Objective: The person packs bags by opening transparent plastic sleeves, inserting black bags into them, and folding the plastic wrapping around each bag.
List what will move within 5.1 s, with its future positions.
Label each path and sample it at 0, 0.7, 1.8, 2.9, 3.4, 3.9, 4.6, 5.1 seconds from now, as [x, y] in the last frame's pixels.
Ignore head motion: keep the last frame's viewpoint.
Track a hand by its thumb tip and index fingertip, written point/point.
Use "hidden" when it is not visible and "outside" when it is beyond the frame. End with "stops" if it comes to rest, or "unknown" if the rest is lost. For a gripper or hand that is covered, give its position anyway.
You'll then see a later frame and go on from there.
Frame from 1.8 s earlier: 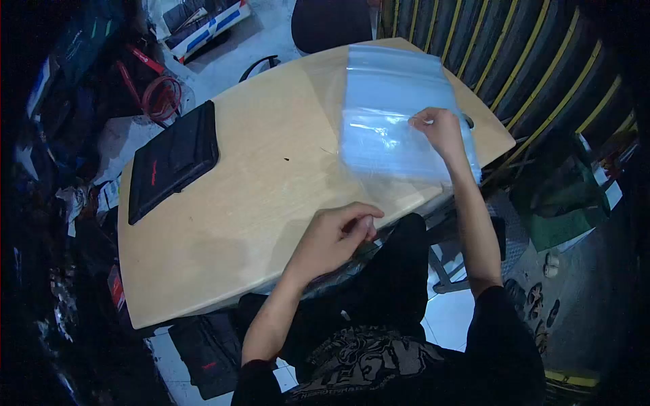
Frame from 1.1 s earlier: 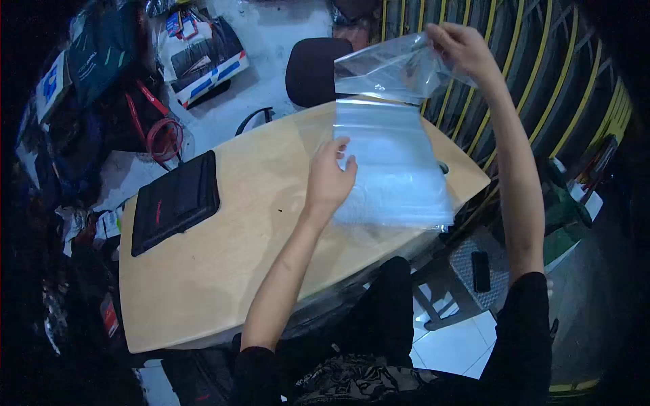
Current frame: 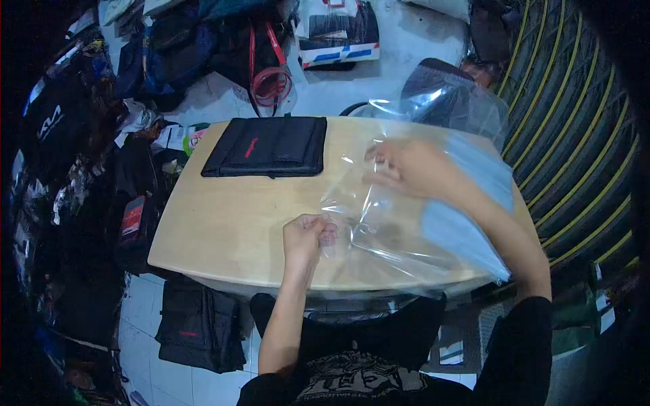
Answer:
clear plastic sleeve: [416, 183] [363, 209] [372, 208] [372, 198] [375, 199] [380, 200] [387, 204] [387, 203]
left hand: [325, 216]/[327, 220] [350, 277]/[351, 251] [378, 256]/[368, 255] [413, 223]/[411, 219] [408, 259]/[423, 247] [400, 250]/[410, 241] [414, 275]/[427, 263] [402, 277]/[413, 265]
right hand: [371, 180]/[372, 156] [369, 275]/[362, 241] [392, 268]/[393, 266] [411, 246]/[410, 238] [415, 216]/[396, 213] [381, 244]/[386, 238] [374, 183]/[389, 174] [382, 182]/[384, 172]

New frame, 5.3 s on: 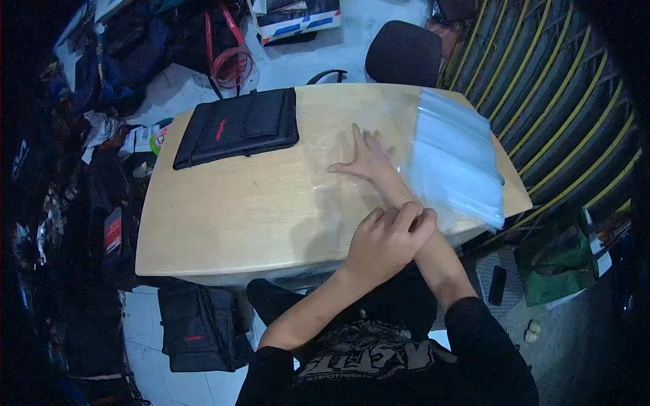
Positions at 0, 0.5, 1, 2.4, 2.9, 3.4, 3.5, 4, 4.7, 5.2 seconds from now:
black ViewSonic bag: [239, 126] [239, 126] [239, 126] [229, 128] [204, 89] [178, 74] [177, 70] [224, 54] [397, 80] [402, 80]
left hand: [414, 230]/[424, 213] [414, 219]/[419, 202] [411, 228]/[413, 220] [278, 197]/[274, 182] [168, 175]/[151, 160] [81, 150]/[76, 97] [106, 107]/[91, 85] [102, 90]/[98, 72] outside [305, 12]/[286, 3]
right hand: [333, 171]/[359, 128] [345, 156]/[363, 124] [353, 159]/[381, 126] [260, 128]/[275, 122] [240, 84]/[244, 63] outside outside outside outside [479, 131]/[469, 71]

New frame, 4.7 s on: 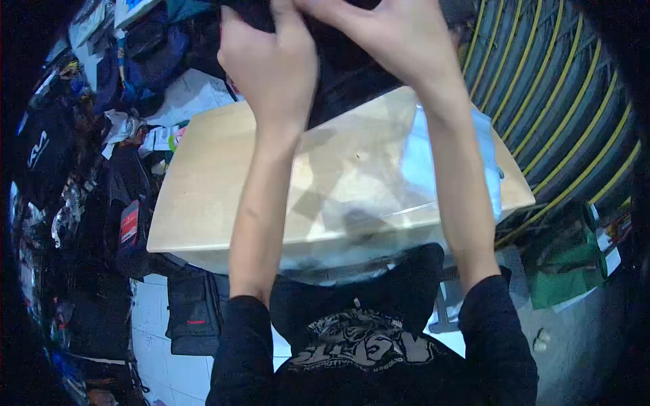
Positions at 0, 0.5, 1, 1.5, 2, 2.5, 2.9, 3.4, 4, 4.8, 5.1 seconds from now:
black ViewSonic bag: [345, 66] [365, 67] [357, 69] [350, 64] [347, 26] [352, 13] [432, 56] [500, 158] [505, 208] [411, 291] [401, 276]
left hand: outside [274, 25]/[267, 19] [314, 106]/[298, 82] [323, 86]/[300, 75] [353, 91]/[321, 74] [365, 101]/[340, 80] [426, 141]/[423, 75] [373, 218]/[373, 195] [386, 234]/[394, 225] [392, 231]/[390, 226] [387, 224]/[386, 224]
right hand: outside [427, 99]/[426, 55] [415, 68]/[416, 57] [387, 91]/[441, 40] [375, 79]/[452, 39] [336, 109]/[396, 40] [408, 71]/[443, 40] [529, 162]/[528, 145] [514, 222]/[519, 204] [448, 311]/[425, 276] [433, 288]/[411, 255]

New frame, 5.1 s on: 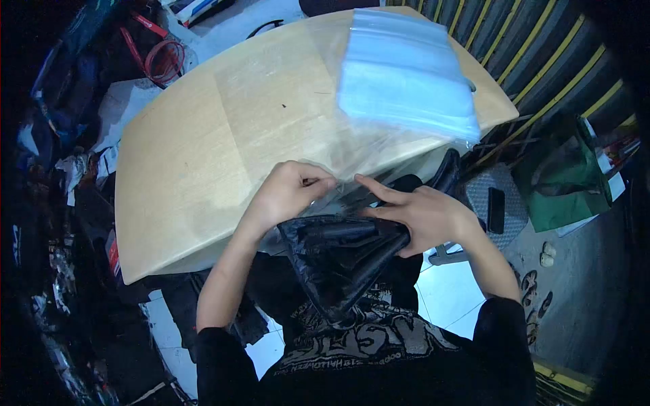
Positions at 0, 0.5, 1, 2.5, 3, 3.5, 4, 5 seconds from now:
clear plastic sleeve: [297, 122] [297, 122] [278, 122] [273, 103] [267, 116] [273, 112] [274, 109] [281, 115]
black ViewSonic bag: [355, 254] [357, 252] [376, 224] [380, 188] [376, 202] [378, 198] [373, 197] [385, 195]
left hand: [328, 184]/[329, 183] [319, 170]/[319, 160] [316, 175]/[320, 167] [339, 164]/[345, 147] [314, 192]/[317, 175] [357, 164]/[351, 139] [394, 123]/[392, 116] [432, 154]/[431, 147]
right hand: [407, 251]/[369, 216] [409, 255]/[376, 216] [431, 274]/[435, 204] [370, 206]/[402, 103] [396, 159]/[423, 104] [382, 124]/[404, 132] [425, 149]/[423, 158] [433, 277]/[438, 250]

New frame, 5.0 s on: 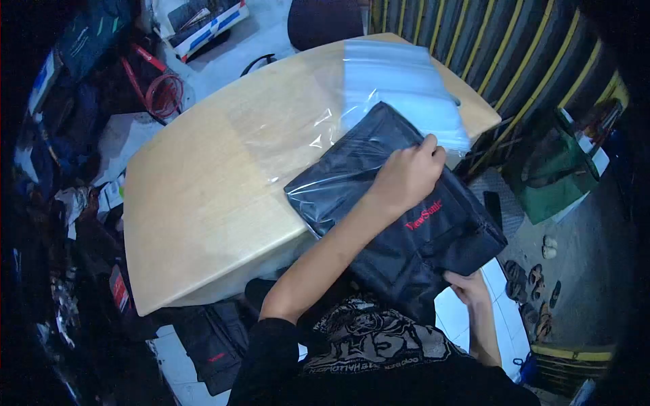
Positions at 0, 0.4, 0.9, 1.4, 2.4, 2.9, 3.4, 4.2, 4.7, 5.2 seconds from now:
clear plastic sleeve: [310, 140] [306, 126] [308, 118] [301, 127] [310, 137] [323, 156] [323, 146] [330, 148] [323, 148] [321, 145]
black ViewSonic bag: [394, 208] [397, 203] [389, 185] [379, 184] [367, 191] [329, 156] [323, 141] [326, 132] [319, 129] [316, 130]
left hand: [434, 163]/[432, 158] [428, 149]/[428, 143] [320, 175]/[333, 142] [297, 214]/[291, 203] [388, 167]/[391, 147] [407, 149]/[405, 142] [402, 110]/[398, 100] [398, 213]/[394, 204] [369, 223]/[392, 191] [299, 241]/[301, 223]
right hand: [448, 273]/[447, 250] [455, 234]/[459, 208] [446, 211]/[449, 192] [445, 215]/[440, 208] [414, 237]/[415, 216] [378, 167]/[363, 162] [360, 160]/[368, 142] [353, 144]/[338, 142] [336, 161]/[318, 168] [441, 161]/[433, 170]

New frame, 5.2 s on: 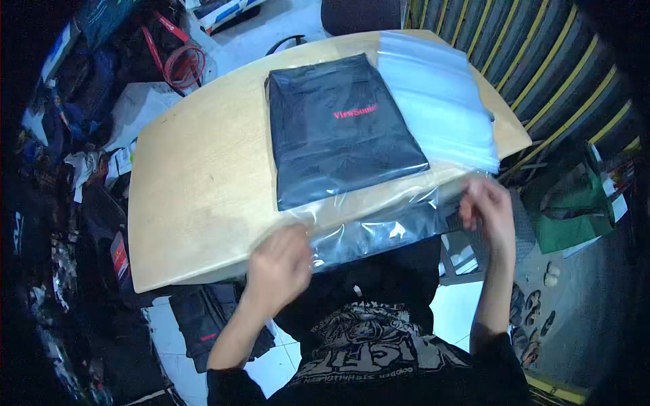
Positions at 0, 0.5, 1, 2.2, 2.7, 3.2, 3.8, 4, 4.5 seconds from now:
clear plastic sleeve: [345, 147] [351, 157] [329, 188] outside [259, 405] [262, 393] [156, 386] stops
black ViewSonic bag: [341, 130] [345, 137] [320, 165] outside [258, 405] [261, 393] [156, 386] stops
left hand: [307, 248]/[311, 231] [273, 182]/[282, 185] [296, 223]/[292, 204] outside outside [300, 397]/[297, 401] [198, 334]/[182, 335] [201, 335]/[182, 339] [201, 337]/[192, 335]
right hand: [471, 185]/[460, 192] [431, 152]/[420, 157] [418, 187]/[409, 175] [269, 193]/[262, 195] [269, 197]/[265, 194] [268, 202]/[268, 194] [241, 289]/[237, 283] [242, 295]/[240, 292] [222, 325]/[231, 319]

